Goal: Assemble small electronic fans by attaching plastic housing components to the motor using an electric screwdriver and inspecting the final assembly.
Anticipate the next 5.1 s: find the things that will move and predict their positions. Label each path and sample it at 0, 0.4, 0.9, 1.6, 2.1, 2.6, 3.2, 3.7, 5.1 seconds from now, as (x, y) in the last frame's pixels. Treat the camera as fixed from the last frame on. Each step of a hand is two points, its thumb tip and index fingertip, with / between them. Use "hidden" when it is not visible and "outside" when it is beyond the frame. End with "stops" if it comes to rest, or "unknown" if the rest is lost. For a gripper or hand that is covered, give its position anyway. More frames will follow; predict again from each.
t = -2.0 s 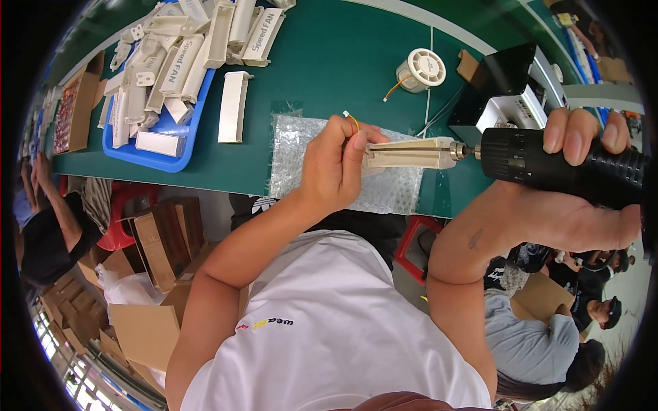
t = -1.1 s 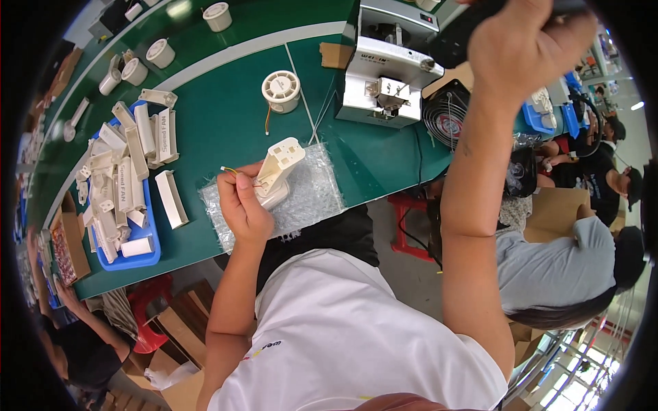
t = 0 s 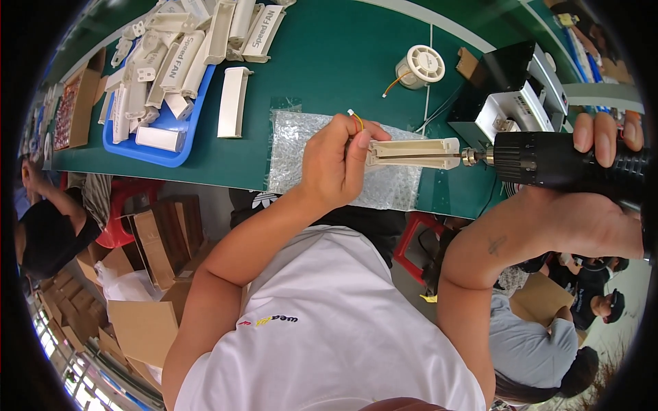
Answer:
black electric screwdriver: (560, 162) (558, 163) (553, 157) (632, 181) (598, 210) (558, 181) (599, 178) (631, 205) (629, 160)
white fan with attached handle: (399, 154) (399, 157) (399, 156) (427, 169) (411, 160) (398, 157) (413, 141) outside outside
white plastic fan handle: outside outside outside outside outside outside outside hidden (436, 74)
left hand: (364, 132)/(362, 138) (366, 133)/(363, 141) (365, 131)/(362, 140) (349, 126)/(350, 132) (354, 127)/(355, 133) (365, 133)/(361, 140) (370, 124)/(364, 121) outside (347, 179)/(369, 155)
right hand: (643, 181)/(612, 109) (641, 199)/(616, 127) (641, 212)/(617, 136) unknown

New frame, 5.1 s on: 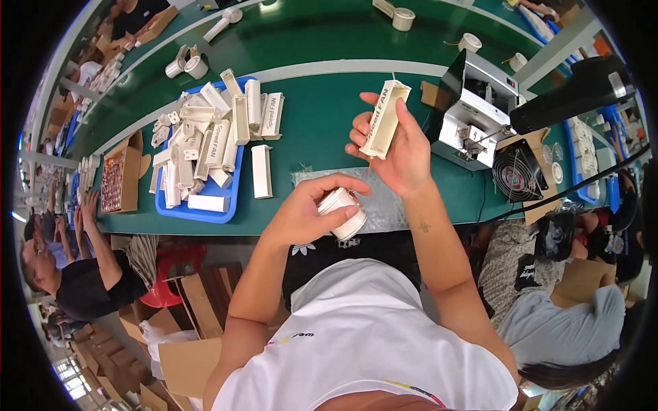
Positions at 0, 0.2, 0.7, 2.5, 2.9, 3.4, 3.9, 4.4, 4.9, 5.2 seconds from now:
black electric screwdriver: (571, 95) (571, 95) (571, 95) (571, 95) (564, 103) (537, 99) (488, 144) (482, 145) (584, 124) (556, 100)
white round fan motor: (342, 214) (346, 215) (355, 200) (348, 209) (372, 198) (373, 206) stops
white plastic fan handle: (385, 119) (386, 138) (367, 173) (363, 189) (408, 187) (402, 184) (397, 186) stops
left hand: (351, 211)/(364, 191) (355, 216)/(365, 192) (372, 211)/(350, 158) (349, 208)/(346, 202) (369, 183)/(366, 184) (365, 183)/(365, 186) (364, 186)/(361, 188) (368, 185)/(364, 188) (359, 182)/(363, 182) (358, 183)/(361, 184)
right hand: (404, 100)/(363, 99) (403, 121)/(366, 114) (363, 197)/(365, 163) (364, 209)/(368, 189) (555, 88)/(594, 86) (575, 71)/(584, 63) (578, 159)/(513, 81) (583, 189)/(499, 92) unknown

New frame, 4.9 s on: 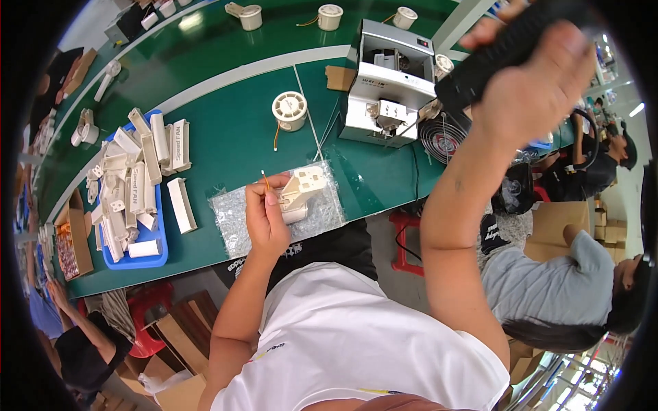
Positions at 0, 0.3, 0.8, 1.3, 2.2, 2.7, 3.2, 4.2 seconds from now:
black electric screwdriver: (504, 53) (471, 38) (440, 112) (453, 109) (511, 49) (490, 106) (470, 124) (464, 127)
white round fan motor: (293, 211) (282, 206) (241, 220) (248, 211) (288, 216) (262, 214) (254, 215) hidden
white plastic fan handle: (302, 187) (294, 186) (271, 199) (278, 195) (295, 185) (286, 190) (286, 199) (285, 197)
left hand: (268, 192)/(273, 191) (267, 194)/(271, 194) (275, 194)/(278, 193) (282, 189)/(285, 186) (270, 187)/(275, 190) (281, 191)/(282, 192) (293, 195)/(288, 196) (289, 194)/(290, 193)
right hand: (579, 47)/outside (509, 6)/outside (579, 188)/(412, 34) (542, 132)/(421, 38) (569, 49)/(548, 6) (587, 103)/(499, 29) (569, 195)/(438, 56) (547, 215)/(427, 73)

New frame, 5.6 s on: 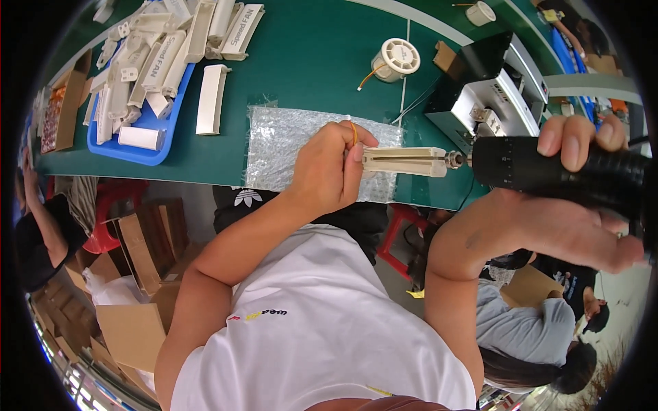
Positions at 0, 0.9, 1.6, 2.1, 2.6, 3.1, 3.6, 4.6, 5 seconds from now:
black electric screwdriver: (555, 170) (559, 222) (624, 194) (619, 167) (615, 148) stops
white plastic fan handle: (405, 161) (415, 185) outside stops
white round fan motor: (480, 13) (480, 13) (480, 13) outside hidden (198, 106) (277, 111) (283, 132) (270, 161)
white plastic fan handle: (243, 31) (243, 31) (243, 31) (243, 31) (247, 28) (289, 44) (347, 120) (362, 122) (335, 134)
left hand: (353, 143)/(354, 143) (365, 160)/(365, 156) outside (454, 7)/outside unknown

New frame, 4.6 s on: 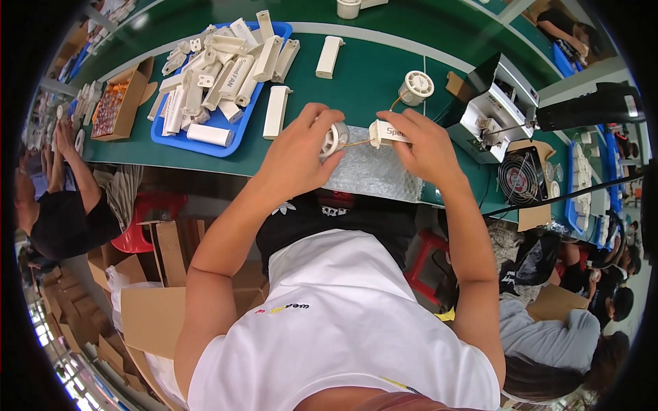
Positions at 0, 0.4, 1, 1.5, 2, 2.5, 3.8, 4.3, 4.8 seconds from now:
white round fan motor: (333, 140) (334, 151) (395, 148) (378, 146) (384, 148) (387, 151) (378, 150) (386, 153) (386, 153)
white plastic fan handle: (392, 133) (372, 143) (429, 118) (402, 130) (398, 126) (405, 136) (404, 154) (412, 155) (413, 160)
left hand: (337, 154)/(340, 119) (357, 161)/(358, 125) (412, 165)/(402, 129) (394, 166)/(385, 132) (401, 167)/(389, 133) (402, 169)/(390, 135) (391, 173)/(386, 133) stops
right hand: (400, 140)/(382, 116) (391, 147)/(379, 114) (417, 134)/(422, 111) (392, 150)/(396, 128) (397, 150)/(395, 122) (397, 155)/(399, 134) (397, 162)/(394, 139) (398, 171)/(397, 139) (396, 172)/(396, 141)

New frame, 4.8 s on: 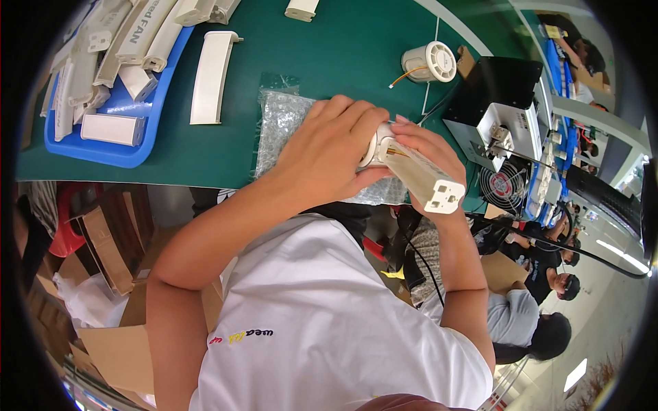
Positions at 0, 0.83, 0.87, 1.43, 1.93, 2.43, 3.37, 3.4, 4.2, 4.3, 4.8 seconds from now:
white round fan motor: (378, 146) (377, 147) (377, 146) (386, 146) (378, 145) (378, 162) (350, 199) (347, 205) (358, 230) (380, 211) (383, 175)
white plastic fan handle: (422, 175) (424, 178) (424, 177) (471, 169) (448, 136) (429, 121) stops
left hand: (384, 172)/(383, 122) (384, 173)/(384, 123) (384, 173)/(385, 123) (380, 173)/(385, 121) (372, 171)/(385, 120) (378, 202)/(373, 127) (328, 224)/(324, 171) (326, 232)/(321, 181) (333, 256)/(341, 210) (353, 237)/(365, 179) (364, 200)/(376, 140)
right hand: (389, 175)/(397, 135) (391, 163)/(398, 136) (391, 162)/(398, 136) (431, 175)/(444, 143) (423, 160)/(445, 137) (364, 201)/(415, 127) (340, 234)/(362, 180) (337, 240)/(359, 189) (345, 258)/(374, 212) (357, 239)/(403, 199) (361, 201)/(408, 157)

